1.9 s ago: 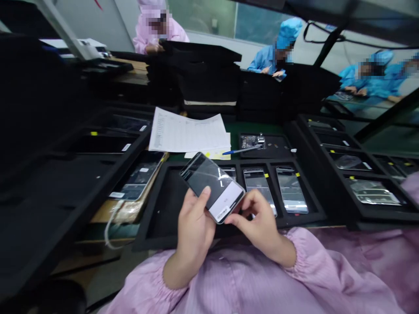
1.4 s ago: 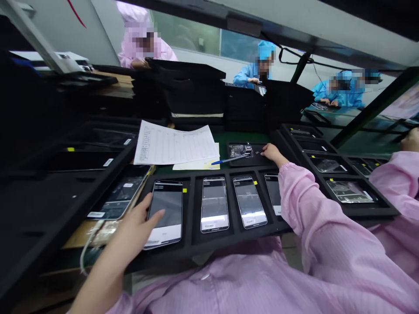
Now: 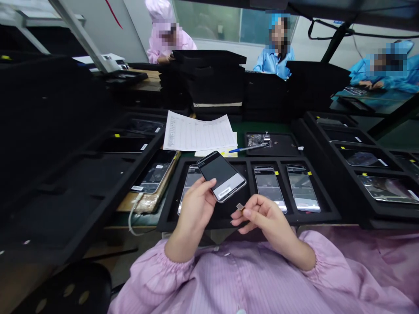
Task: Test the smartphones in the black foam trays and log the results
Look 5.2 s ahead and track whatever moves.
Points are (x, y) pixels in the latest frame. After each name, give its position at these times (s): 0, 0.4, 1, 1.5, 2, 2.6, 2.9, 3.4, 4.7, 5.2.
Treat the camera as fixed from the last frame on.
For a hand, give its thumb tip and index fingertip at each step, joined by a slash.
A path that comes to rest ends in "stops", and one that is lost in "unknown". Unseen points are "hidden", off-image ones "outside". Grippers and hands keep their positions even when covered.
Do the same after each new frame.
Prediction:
smartphone with yellow tag: (221, 175) (222, 171) (227, 171) (230, 173) (239, 176) (226, 194) (225, 191) (228, 179) stops
smartphone with yellow tag: (268, 187) (268, 187) (268, 187) (268, 187) (268, 187) (268, 187) (268, 187) (268, 187) (279, 158) (269, 178)
small metal plug: (240, 207) (246, 204) (248, 202) (247, 203) hidden hidden hidden hidden hidden hidden
small metal plug: hidden hidden hidden hidden hidden hidden hidden (278, 188) (281, 199) hidden
left hand: (218, 179)/(214, 175) (226, 178)/(215, 173) (231, 177)/(221, 173) (232, 178)/(223, 173) (242, 179)/(234, 174) (227, 191)/(219, 175) (219, 189)/(214, 173) (260, 176)/(254, 169) (268, 165)/(255, 157) (262, 178)/(251, 165)
right hand: (242, 210)/(246, 212) (245, 204)/(252, 210) (248, 203)/(254, 210) (247, 203)/(251, 207) (255, 191)/(261, 194) (271, 141)/(273, 138) (278, 139)/(279, 139) (281, 189)/(280, 189) (281, 199)/(282, 205) (294, 146)/(292, 147)

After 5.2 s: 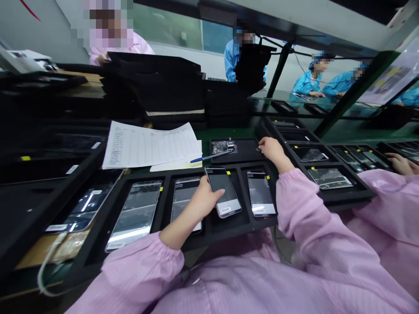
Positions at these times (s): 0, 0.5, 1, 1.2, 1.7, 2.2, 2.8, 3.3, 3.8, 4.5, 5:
smartphone with yellow tag: (261, 193) (261, 193) (261, 193) (265, 199) (266, 194) (255, 163) (253, 158) (258, 171) (265, 195) (258, 191) (258, 191)
small metal plug: hidden hidden (265, 176) (263, 179) (287, 177) (270, 192) (267, 193) hidden hidden hidden hidden
left hand: (225, 188)/(215, 176) (254, 183)/(250, 175) (262, 177)/(258, 170) (261, 188)/(262, 176) (265, 173)/(256, 164) (251, 164)/(247, 163) (255, 162)/(247, 154) (257, 171)/(252, 168) (277, 205)/(260, 184) (121, 246)/(130, 226) (110, 226)/(115, 209)
right hand: (256, 151)/(255, 152) (253, 143)/(254, 143) (269, 179)/(266, 176) (268, 180)/(266, 183) (292, 179)/(292, 176) (274, 194)/(273, 197) (270, 192)/(270, 201) (266, 199)/(261, 218) (285, 214)/(281, 217) (207, 230)/(188, 219) (219, 251)/(192, 233)

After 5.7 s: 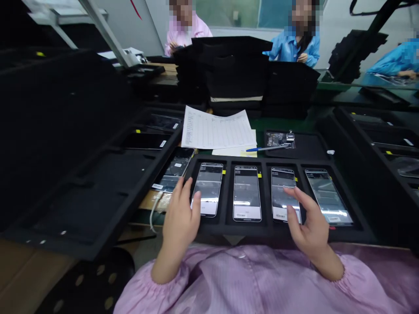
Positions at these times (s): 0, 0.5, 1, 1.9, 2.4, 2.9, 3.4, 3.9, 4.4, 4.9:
smartphone with yellow tag: (208, 188) (208, 188) (208, 188) (208, 188) (209, 189) (219, 190) (218, 180) (207, 191) stops
left hand: (199, 193)/(191, 179) (202, 195)/(192, 180) (202, 194)/(193, 179) (203, 191)/(192, 176) (206, 169)/(214, 169) (216, 188)/(215, 174) (227, 186)/(210, 172) (214, 182)/(208, 173) unknown
right hand: (289, 207)/(296, 188) (285, 202)/(283, 187) (285, 202)/(282, 189) (272, 207)/(266, 193) (259, 211)/(251, 197) (235, 238)/(227, 213) (232, 222)/(235, 226) (242, 216)/(244, 194) (323, 198)/(317, 187) (308, 201)/(306, 189)

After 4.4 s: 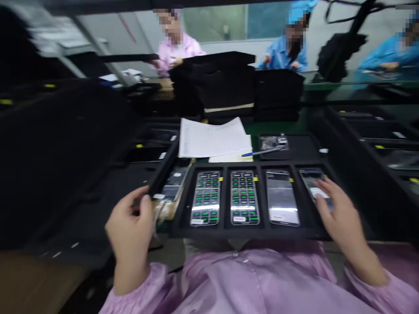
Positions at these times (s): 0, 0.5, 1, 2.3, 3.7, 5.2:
right hand: (315, 196)/(310, 185) (301, 200)/(300, 189) (302, 204)/(299, 192) (299, 205)/(298, 192) (280, 204)/(278, 207) (358, 190)/(344, 181)

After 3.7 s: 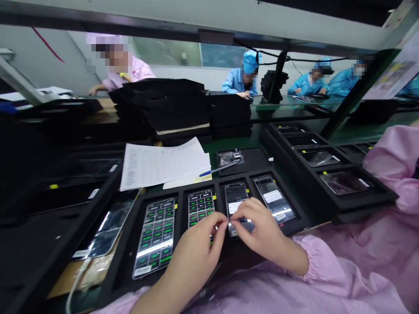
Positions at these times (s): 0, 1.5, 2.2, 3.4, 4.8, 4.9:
left hand: (226, 226)/(229, 230) (197, 235)/(197, 221) (160, 255)/(173, 232) (145, 284)/(159, 249) (160, 255)/(175, 232) (163, 250)/(177, 228)
right hand: (233, 222)/(232, 227) (294, 192)/(285, 186) (251, 233)/(238, 224) (259, 222)/(248, 219) (271, 210)/(263, 204) (278, 206)/(270, 201)

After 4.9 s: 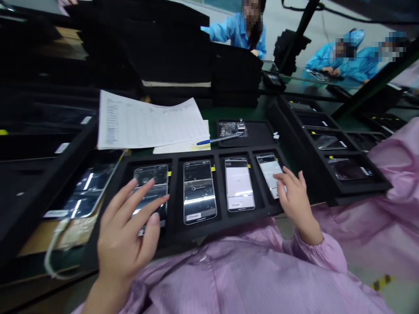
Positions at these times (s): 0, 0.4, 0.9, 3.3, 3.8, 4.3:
left hand: (155, 217)/(173, 196) (220, 215)/(230, 201) (237, 206)/(242, 188) (138, 197)/(137, 180) (138, 199)/(141, 186) (132, 202)/(138, 192)
right hand: (281, 185)/(273, 179) (304, 193)/(293, 189) (307, 201)/(295, 192) unknown

